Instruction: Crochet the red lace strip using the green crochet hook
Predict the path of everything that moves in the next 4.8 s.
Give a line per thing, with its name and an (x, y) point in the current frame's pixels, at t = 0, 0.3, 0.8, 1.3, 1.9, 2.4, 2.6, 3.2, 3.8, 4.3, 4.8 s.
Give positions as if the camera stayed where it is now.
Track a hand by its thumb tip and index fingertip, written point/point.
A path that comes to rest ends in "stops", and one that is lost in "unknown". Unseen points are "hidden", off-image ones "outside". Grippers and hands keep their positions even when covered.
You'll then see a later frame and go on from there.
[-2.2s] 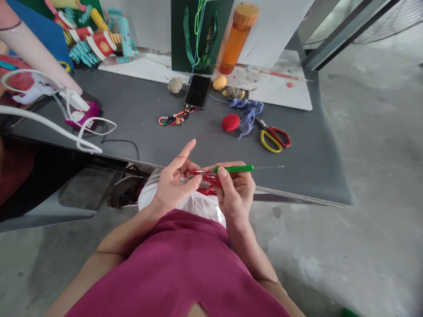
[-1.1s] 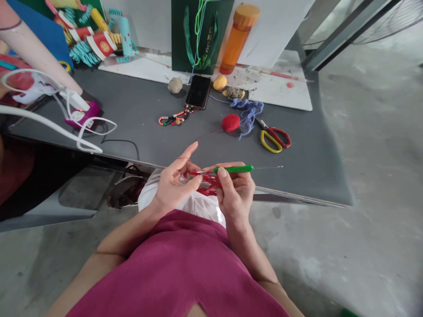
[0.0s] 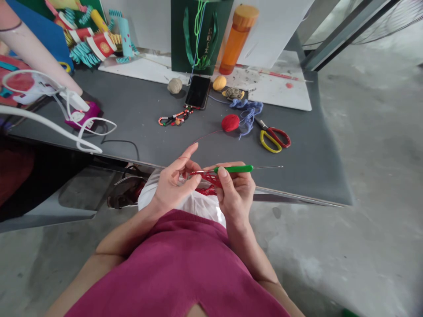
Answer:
green crochet hook: (234, 169) (235, 171) (236, 174) (232, 178) (233, 177) (233, 176) (233, 176) (236, 171) (234, 171) stops
left hand: (201, 175)/(200, 146) (195, 171)/(195, 144) (197, 170)/(191, 144) (192, 166)/(188, 142) (190, 166)/(188, 144) (193, 171)/(190, 144) (192, 171)/(190, 145) (195, 171)/(193, 146) (196, 171)/(194, 147) (196, 171)/(196, 149) (202, 176)/(200, 150)
right hand: (217, 166)/(216, 169) (217, 166)/(215, 169) (216, 169)/(215, 169) (213, 174)/(210, 170) (214, 173)/(212, 170) (213, 172)/(211, 170) (213, 172)/(212, 170) (217, 168)/(217, 169) stops

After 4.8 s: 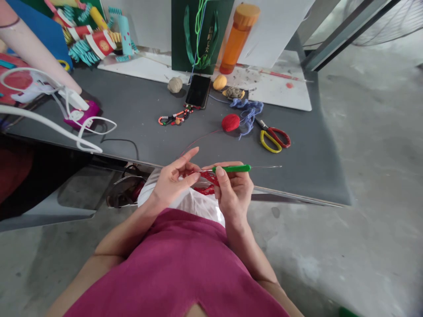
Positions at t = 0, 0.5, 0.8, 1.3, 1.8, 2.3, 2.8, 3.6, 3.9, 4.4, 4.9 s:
green crochet hook: (232, 169) (231, 168) (231, 167) (225, 162) (227, 164) (232, 166) (232, 170) (217, 188) (231, 179) (238, 164) (232, 175)
left hand: (203, 175)/(200, 149) (208, 178)/(203, 151) (206, 177)/(203, 151) (204, 171)/(201, 150) (206, 172)/(204, 151) (202, 173)/(200, 149) (193, 167)/(199, 148) (201, 169)/(193, 139) (201, 171)/(202, 153) (200, 174)/(202, 150) (202, 172)/(196, 142)
right hand: (216, 165)/(214, 168) (216, 165)/(213, 167) (215, 164)/(213, 166) (210, 160)/(208, 161) (211, 162)/(210, 162) (217, 163)/(215, 166) (214, 166)/(212, 166) (200, 178)/(197, 174) (214, 174)/(214, 173) (228, 162)/(222, 166) (213, 172)/(212, 172)

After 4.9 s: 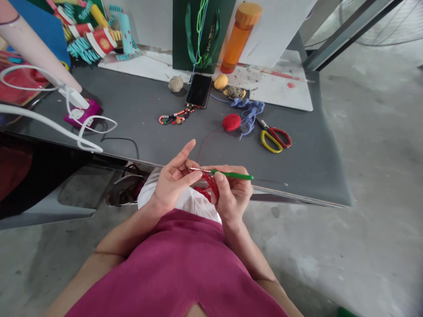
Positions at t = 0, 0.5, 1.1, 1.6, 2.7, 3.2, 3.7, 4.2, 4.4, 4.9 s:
green crochet hook: (233, 175) (237, 177) (231, 169) (225, 181) (228, 167) (234, 169) (232, 168) (230, 170) (221, 186) (239, 173)
red lace strip: (210, 185) (208, 181) (207, 182) (202, 180) (207, 179) (210, 178) (210, 179) (210, 180) (204, 182) (203, 180)
left hand: (203, 172)/(197, 141) (203, 172)/(200, 146) (204, 175)/(202, 150) (202, 171)/(199, 148) (203, 175)/(200, 148) (199, 167)/(195, 145) (199, 166)/(195, 140) (204, 169)/(185, 133) (204, 170)/(184, 135) (204, 171)/(191, 142)
right hand: (214, 172)/(213, 172) (220, 172)/(219, 171) (222, 167)/(217, 169) (210, 176)/(209, 174) (217, 165)/(212, 166) (218, 165)/(218, 167) (217, 166)/(217, 167) (216, 168)/(214, 167) (208, 176)/(206, 173) (225, 169)/(222, 169)

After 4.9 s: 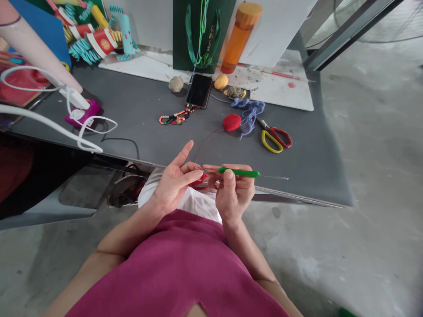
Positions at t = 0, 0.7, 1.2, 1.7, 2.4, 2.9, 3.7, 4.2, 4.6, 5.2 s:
green crochet hook: (239, 173) (218, 189) (232, 171) (226, 180) (218, 190) (244, 169) (233, 177) (228, 170) (234, 177) (234, 171)
red lace strip: (204, 180) (198, 181) (199, 180) (199, 181) (199, 183) (194, 183) (195, 184) (197, 187) (203, 185) (206, 182)
left hand: (204, 171)/(192, 142) (203, 171)/(197, 142) (204, 172)/(200, 147) (204, 171)/(199, 146) (203, 170)/(199, 147) (202, 174)/(202, 152) (203, 175)/(203, 153) (208, 180)/(209, 157) (208, 180)/(204, 151) (208, 178)/(200, 144)
right hand: (225, 169)/(223, 169) (204, 179)/(204, 177) (223, 168)/(219, 169) (211, 175)/(210, 173) (203, 181)/(203, 177) (234, 168)/(227, 170) (218, 174)/(215, 173) (223, 166)/(215, 170) (218, 173)/(217, 170) (225, 168)/(222, 169)

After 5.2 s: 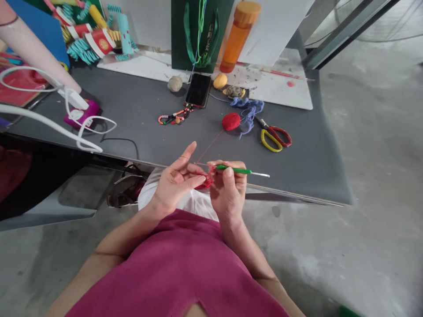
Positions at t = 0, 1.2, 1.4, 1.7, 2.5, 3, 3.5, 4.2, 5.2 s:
green crochet hook: (233, 170) (233, 201) (222, 200) (239, 185) (227, 183) (245, 175) (230, 173) (237, 175) (227, 166)
left hand: (207, 178)/(199, 144) (198, 174)/(186, 147) (204, 175)/(196, 143) (202, 172)/(202, 149) (204, 174)/(199, 148) (201, 174)/(205, 154) (205, 180)/(210, 157) (202, 175)/(204, 153) (208, 178)/(204, 150)
right hand: (225, 167)/(222, 168) (213, 185)/(203, 183) (207, 185)/(201, 182) (221, 182)/(220, 175) (210, 179)/(210, 176) (233, 173)/(227, 172) (224, 171)/(218, 171) (224, 173)/(219, 173) (220, 166)/(214, 166)

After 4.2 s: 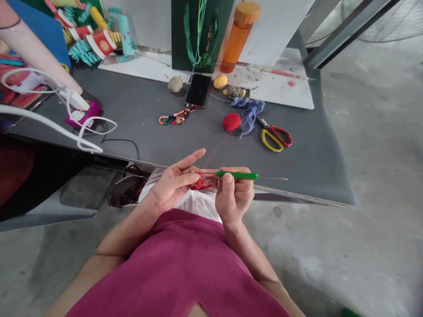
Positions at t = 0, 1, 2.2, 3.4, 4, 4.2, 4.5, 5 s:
green crochet hook: (237, 175) (227, 166) (224, 173) (229, 167) (243, 165) (246, 167) (251, 178) (241, 197)
red lace strip: (200, 183) (202, 179) (202, 182) (209, 180) (212, 180) (213, 180) (215, 182) (208, 183)
left hand: (202, 176)/(204, 153) (208, 178)/(203, 150) (203, 173)/(192, 140) (205, 175)/(201, 152) (204, 175)/(201, 149) (204, 174)/(201, 149) (203, 174)/(199, 148) (203, 172)/(197, 149)
right hand: (224, 173)/(219, 173) (219, 166)/(214, 166) (209, 171)/(209, 171) (219, 165)/(217, 167) (232, 165)/(228, 166) (232, 168)/(229, 168) (230, 176)/(230, 175) (213, 186)/(212, 182)

